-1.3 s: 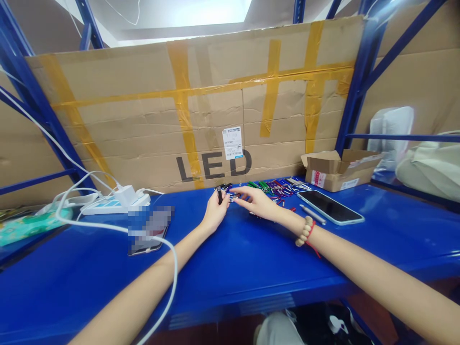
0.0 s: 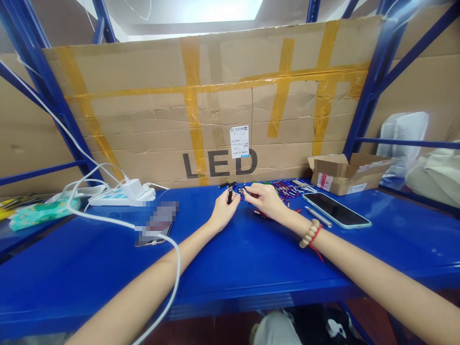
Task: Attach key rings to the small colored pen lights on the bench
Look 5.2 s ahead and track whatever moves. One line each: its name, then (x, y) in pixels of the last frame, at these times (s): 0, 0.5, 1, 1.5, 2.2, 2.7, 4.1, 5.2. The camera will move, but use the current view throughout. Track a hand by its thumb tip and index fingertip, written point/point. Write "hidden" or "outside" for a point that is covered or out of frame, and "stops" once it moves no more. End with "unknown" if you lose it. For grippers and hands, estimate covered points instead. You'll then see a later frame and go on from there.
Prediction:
black pen light: (229, 196) (233, 201) (234, 203) (252, 197) (259, 191) hidden hidden hidden
left hand: (239, 196)/(232, 202) (236, 200)/(236, 205) (233, 207)/(236, 208) (228, 205)/(228, 202) (231, 206)/(231, 204) (231, 206)/(231, 204) (248, 210)/(252, 209) (257, 218)/(260, 219)
right hand: (243, 194)/(247, 203) (240, 197)/(244, 206) (239, 206)/(230, 196) (254, 182)/(249, 188) (257, 192)/(255, 191) (267, 180)/(265, 180) (256, 193)/(254, 197) (259, 193)/(256, 196)

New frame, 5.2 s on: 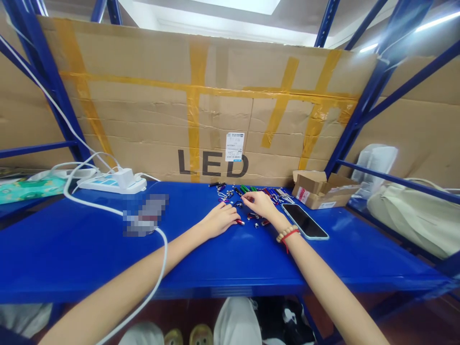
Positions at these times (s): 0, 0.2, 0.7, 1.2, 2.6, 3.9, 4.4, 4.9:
red pen light: (238, 221) (230, 210) (221, 199) (218, 198) (222, 200) (223, 207) stops
small key ring with clip: hidden hidden hidden hidden (242, 215) (234, 205) (228, 200) (228, 204)
left hand: (238, 221)/(240, 222) (229, 211)/(233, 211) (221, 195)/(220, 190) (216, 191)/(213, 191) (229, 202)/(223, 198) (227, 201)/(227, 210) (230, 206)/(230, 214) (229, 209)/(231, 214)
right hand: (243, 198)/(241, 201) (243, 199)/(241, 200) (243, 201)/(239, 201) (249, 196)/(245, 196) (243, 216)/(242, 216) (235, 207)/(236, 208) (231, 199)/(229, 201) (232, 207)/(227, 207)

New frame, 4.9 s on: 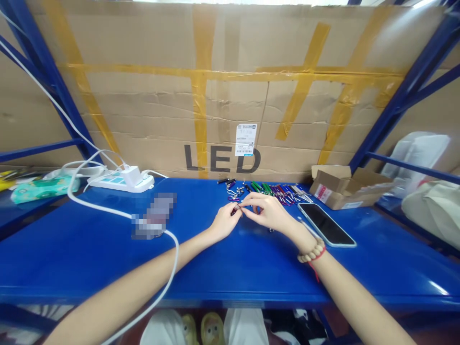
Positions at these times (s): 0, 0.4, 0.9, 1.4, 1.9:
right hand: (244, 210)/(239, 209) (264, 196)/(264, 196) (273, 215)/(280, 216) (272, 220)/(268, 218) (265, 217)/(262, 213)

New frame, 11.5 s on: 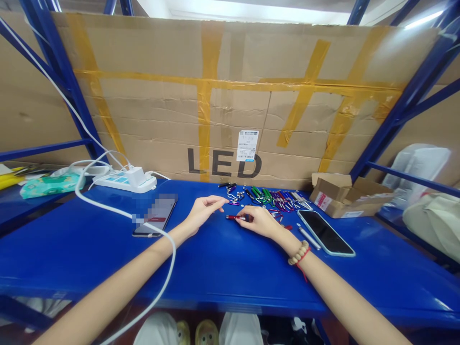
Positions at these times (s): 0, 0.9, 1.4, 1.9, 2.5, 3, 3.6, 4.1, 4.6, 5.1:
left hand: (228, 201)/(229, 202) (226, 200)/(226, 202) (228, 203)/(223, 205) (230, 206)/(224, 207) (223, 200)/(223, 203) (227, 206)/(225, 203) (227, 203)/(226, 203) (228, 204)/(224, 204) (227, 203)/(227, 205) (229, 203)/(219, 212)

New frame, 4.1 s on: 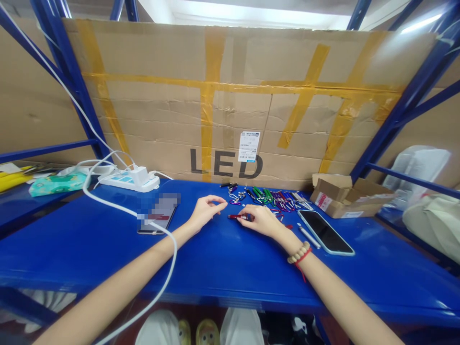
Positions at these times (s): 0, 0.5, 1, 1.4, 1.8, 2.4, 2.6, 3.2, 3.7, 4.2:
red pen light: (238, 217) (238, 216) (242, 214) (226, 213) (216, 201) (215, 199) (218, 201) (220, 207) (221, 211) (225, 215)
key ring with red clip: hidden hidden hidden hidden (259, 216) (259, 216) (259, 216) (258, 217) (253, 217) (231, 212)
left hand: (230, 203)/(226, 203) (229, 202)/(229, 204) (231, 202)/(221, 210) (236, 216)/(236, 218) (229, 202)/(227, 203) (227, 195)/(224, 207) (229, 197)/(226, 211) (233, 205)/(228, 219) (235, 207)/(233, 214) (235, 216)/(226, 225)
right hand: (240, 219)/(239, 218) (239, 219)/(237, 216) (241, 217)/(238, 214) (237, 209)/(234, 206) (267, 197)/(264, 194) (266, 211)/(266, 211) (265, 212)/(265, 212) (262, 214)/(263, 218) (255, 210)/(258, 213) (233, 212)/(230, 214)

